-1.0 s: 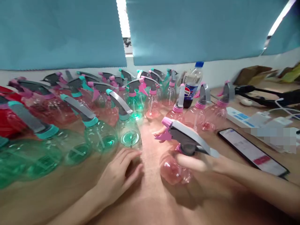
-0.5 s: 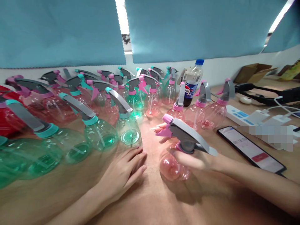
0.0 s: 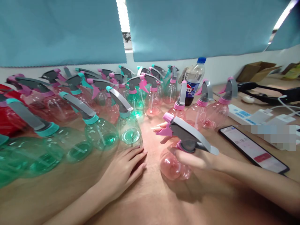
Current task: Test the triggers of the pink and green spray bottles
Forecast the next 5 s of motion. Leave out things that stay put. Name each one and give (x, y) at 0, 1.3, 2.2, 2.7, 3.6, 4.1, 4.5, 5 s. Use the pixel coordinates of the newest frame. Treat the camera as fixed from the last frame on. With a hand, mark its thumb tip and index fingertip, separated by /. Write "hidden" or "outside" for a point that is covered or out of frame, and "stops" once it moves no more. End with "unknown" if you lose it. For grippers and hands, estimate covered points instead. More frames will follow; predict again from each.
right hand: (176, 149)/(152, 125) (177, 151)/(166, 145) (178, 152)/(158, 140) (174, 148)/(159, 130) (173, 147)/(174, 159) (174, 146)/(181, 156) unknown

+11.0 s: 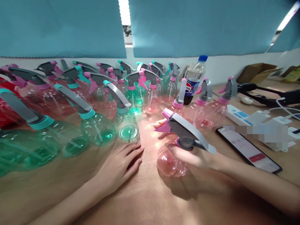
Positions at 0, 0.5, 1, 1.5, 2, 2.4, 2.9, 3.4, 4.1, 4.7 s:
pink spray bottle: (177, 150) (177, 150) (178, 150) (177, 154) (166, 140) (153, 124) (150, 121) stops
pink spray bottle: (177, 108) (177, 108) (177, 108) (177, 108) (177, 108) (177, 108) (177, 108) (177, 108) (175, 113) (193, 144)
right hand: (173, 146)/(161, 141) (171, 143)/(164, 134) (165, 144)/(158, 129) (172, 162)/(173, 130) (164, 153)/(172, 130) (149, 133)/(158, 115) (146, 125)/(155, 110) (163, 132)/(169, 112) (170, 113)/(177, 105) (194, 154)/(187, 136)

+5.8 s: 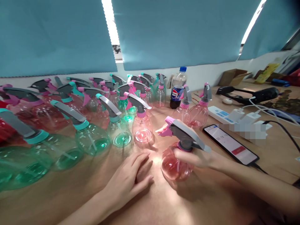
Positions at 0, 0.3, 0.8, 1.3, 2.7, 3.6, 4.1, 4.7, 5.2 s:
pink spray bottle: (180, 155) (168, 149) (158, 145) (160, 134) (162, 135) stops
right hand: (176, 149)/(162, 136) (173, 147)/(180, 145) (162, 146)/(152, 140) (163, 135)/(161, 138) (165, 135)/(162, 135) (166, 137)/(160, 136) (164, 137)/(165, 141) (165, 138)/(170, 139) (168, 138)/(174, 138)

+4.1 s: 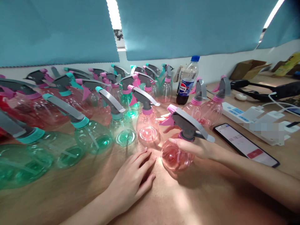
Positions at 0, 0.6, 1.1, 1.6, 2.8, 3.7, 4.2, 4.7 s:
right hand: (174, 139)/(176, 143) (176, 140)/(183, 143) (180, 140)/(188, 142) (178, 142)/(178, 140) (167, 142)/(157, 132) (175, 143)/(166, 135) (177, 143)/(184, 145) (174, 142)/(171, 144)

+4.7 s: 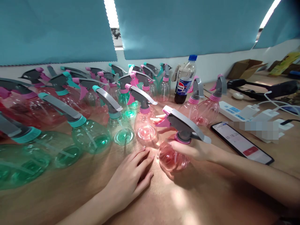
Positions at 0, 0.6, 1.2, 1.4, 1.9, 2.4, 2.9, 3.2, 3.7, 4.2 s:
pink spray bottle: (177, 146) (177, 146) (177, 146) (177, 146) (178, 147) (178, 147) (177, 148) (178, 148) (178, 127) (170, 115)
right hand: (171, 140)/(168, 142) (167, 141)/(163, 146) (167, 141)/(166, 145) (171, 140)/(169, 142) (173, 139)/(182, 143) (171, 140)/(179, 146) (165, 145)/(175, 146) (172, 161)/(175, 138) (175, 132)/(182, 117) (167, 118)/(173, 106)

